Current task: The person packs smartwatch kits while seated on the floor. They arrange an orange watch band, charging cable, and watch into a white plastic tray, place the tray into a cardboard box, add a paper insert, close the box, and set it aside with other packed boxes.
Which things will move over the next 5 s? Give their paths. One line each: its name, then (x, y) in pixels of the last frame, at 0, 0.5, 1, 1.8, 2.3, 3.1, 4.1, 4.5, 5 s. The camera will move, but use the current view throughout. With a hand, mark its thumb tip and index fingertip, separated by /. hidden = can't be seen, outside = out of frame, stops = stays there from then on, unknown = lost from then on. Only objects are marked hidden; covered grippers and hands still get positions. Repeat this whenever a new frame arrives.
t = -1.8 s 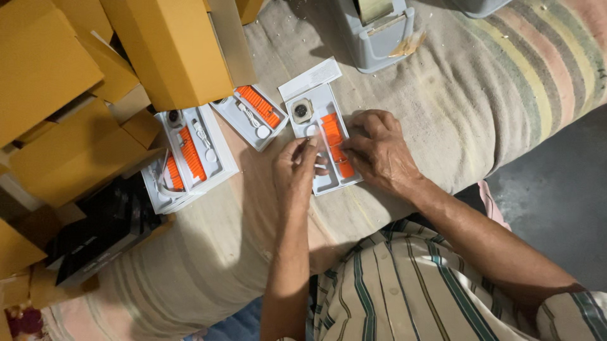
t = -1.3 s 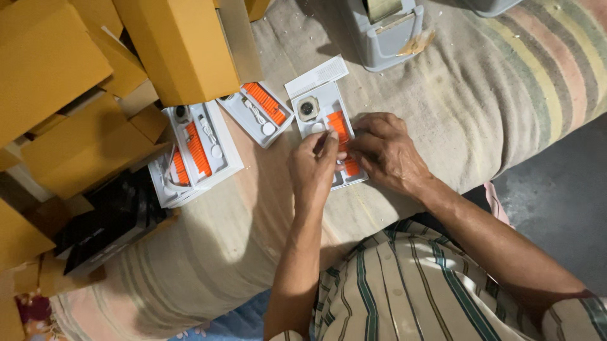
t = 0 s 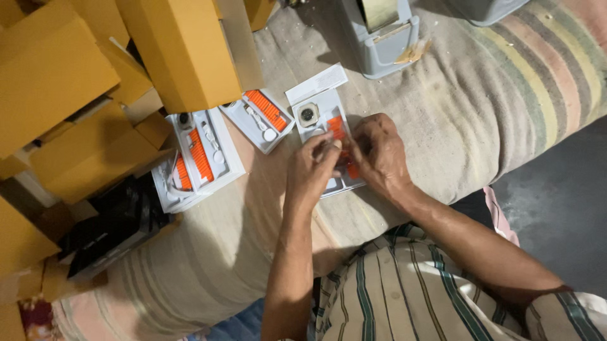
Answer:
left hand: (337, 144)/(332, 132) (350, 160)/(342, 136) (345, 161)/(342, 140) (357, 156)/(337, 134) (361, 169)/(341, 150) (367, 175)/(360, 180) (362, 167)/(358, 169) (368, 164)/(362, 168) (362, 167)/(356, 165)
right hand: (351, 142)/(356, 138) (363, 144)/(359, 132) (368, 154)/(368, 140) (361, 154)/(355, 137) (366, 143)/(356, 130) (362, 151)/(348, 135) (369, 151)/(351, 132) stops

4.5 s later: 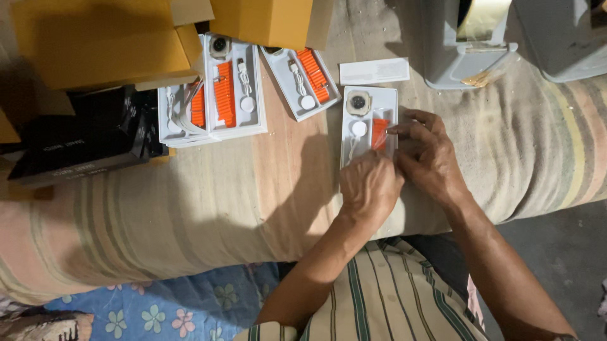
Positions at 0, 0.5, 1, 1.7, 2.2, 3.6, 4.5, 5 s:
left hand: (391, 169)/(383, 171) (384, 170)/(380, 166) (391, 170)/(384, 171) (404, 136)/(416, 136) (389, 130)/(394, 126) (372, 151)/(368, 147) (390, 180)/(384, 178) (390, 184)/(377, 187)
right hand: (398, 157)/(392, 132) (400, 160)/(388, 139) (418, 151)/(393, 139) (422, 159)/(402, 147) (411, 167)/(412, 153) (396, 139)/(405, 135) (394, 135)/(402, 135) (393, 139)/(402, 141)

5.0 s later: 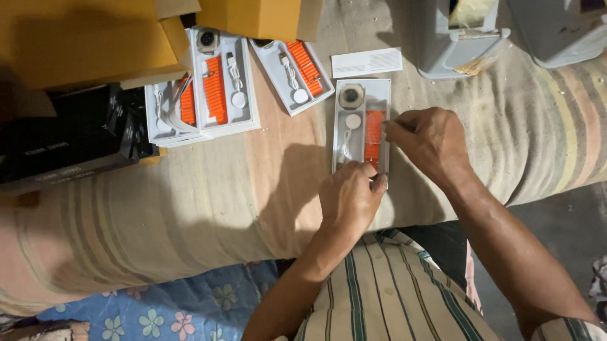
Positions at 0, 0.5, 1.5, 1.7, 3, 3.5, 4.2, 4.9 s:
left hand: (385, 175)/(373, 178) (378, 166)/(373, 167) (375, 160)/(369, 154) (379, 158)/(373, 155) (388, 157)/(377, 161) (391, 155)/(379, 162) (390, 155)/(376, 162) (386, 157)/(375, 161)
right hand: (387, 129)/(396, 131) (387, 125)/(394, 135) (386, 121)/(391, 132) (384, 119)/(388, 130) (389, 122)/(399, 138) (400, 125)/(407, 127) (403, 169)/(394, 149) (396, 160)/(389, 136)

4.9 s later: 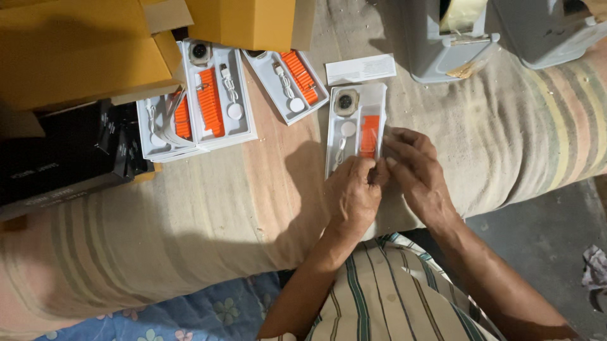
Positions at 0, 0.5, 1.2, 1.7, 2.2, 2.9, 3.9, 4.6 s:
left hand: (383, 161)/(373, 165) (382, 161)/(369, 171) (382, 171)/(375, 162) (380, 171)/(372, 172) (379, 172)/(371, 178) (380, 173)/(369, 177) (382, 167)/(368, 172) (365, 163)/(358, 160)
right hand: (393, 164)/(385, 140) (384, 198)/(386, 161) (386, 134)/(374, 130) (380, 143)/(385, 139) (396, 140)/(378, 141) (390, 159)/(375, 160) (381, 158)/(374, 149) (372, 152)/(355, 150)

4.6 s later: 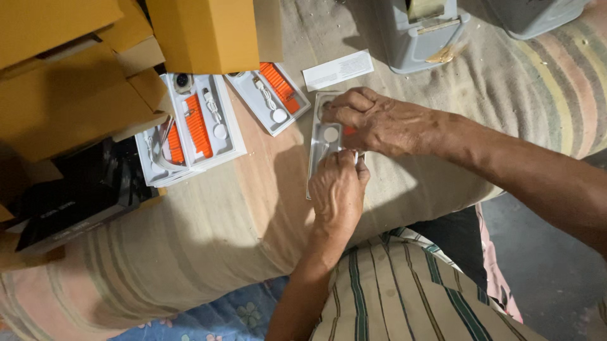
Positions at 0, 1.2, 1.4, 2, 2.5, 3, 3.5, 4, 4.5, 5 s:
white plastic tray with smartwatch kit: (339, 145) (334, 147) (336, 146) (334, 140) (333, 142) (332, 146) (331, 146) (359, 148) (360, 143) (361, 143)
left hand: (359, 162)/(352, 159) (362, 169)/(347, 162) (376, 189)/(354, 148) (379, 194)/(348, 126) (370, 166)/(357, 109) (351, 106)/(346, 88) (362, 124)/(337, 86) (363, 202)/(336, 168) (372, 167)/(342, 129) (370, 164)/(337, 128)
right hand: (362, 151)/(345, 150) (369, 132)/(347, 125) (385, 142)/(374, 116) (380, 180)/(368, 123) (385, 164)/(390, 108) (369, 167)/(388, 115) (390, 151)/(398, 118) (376, 142)/(379, 114) (372, 122)/(389, 127) (383, 127)/(388, 117)

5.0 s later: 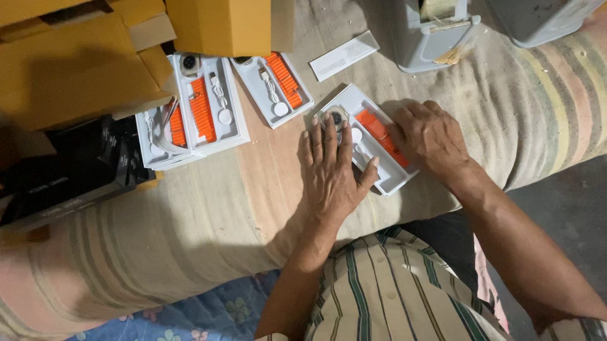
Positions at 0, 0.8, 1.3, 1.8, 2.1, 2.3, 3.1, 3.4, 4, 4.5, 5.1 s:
white plastic tray with smartwatch kit: (367, 139) (368, 139) (368, 138) (370, 138) (369, 137) (368, 137) (354, 166) (367, 188) (365, 199) (372, 207) (360, 218)
left hand: (376, 160)/(344, 123) (374, 160)/(340, 119) (359, 158)/(331, 121) (344, 154)/(319, 126) (344, 160)/(327, 135) (338, 157)/(325, 132) (337, 170)/(336, 161) (347, 187)/(353, 177) (357, 195)/(353, 190) (363, 200)/(358, 197) (351, 229)/(370, 182)
right hand: (389, 124)/(395, 116) (396, 129)/(399, 120) (353, 173)/(361, 116) (341, 184)/(355, 116) (335, 176)/(356, 108) (359, 159)/(361, 110) (391, 185)/(391, 174) (378, 184)/(369, 178) (378, 189)/(368, 188) (382, 179)/(367, 187) (365, 210)/(348, 210)

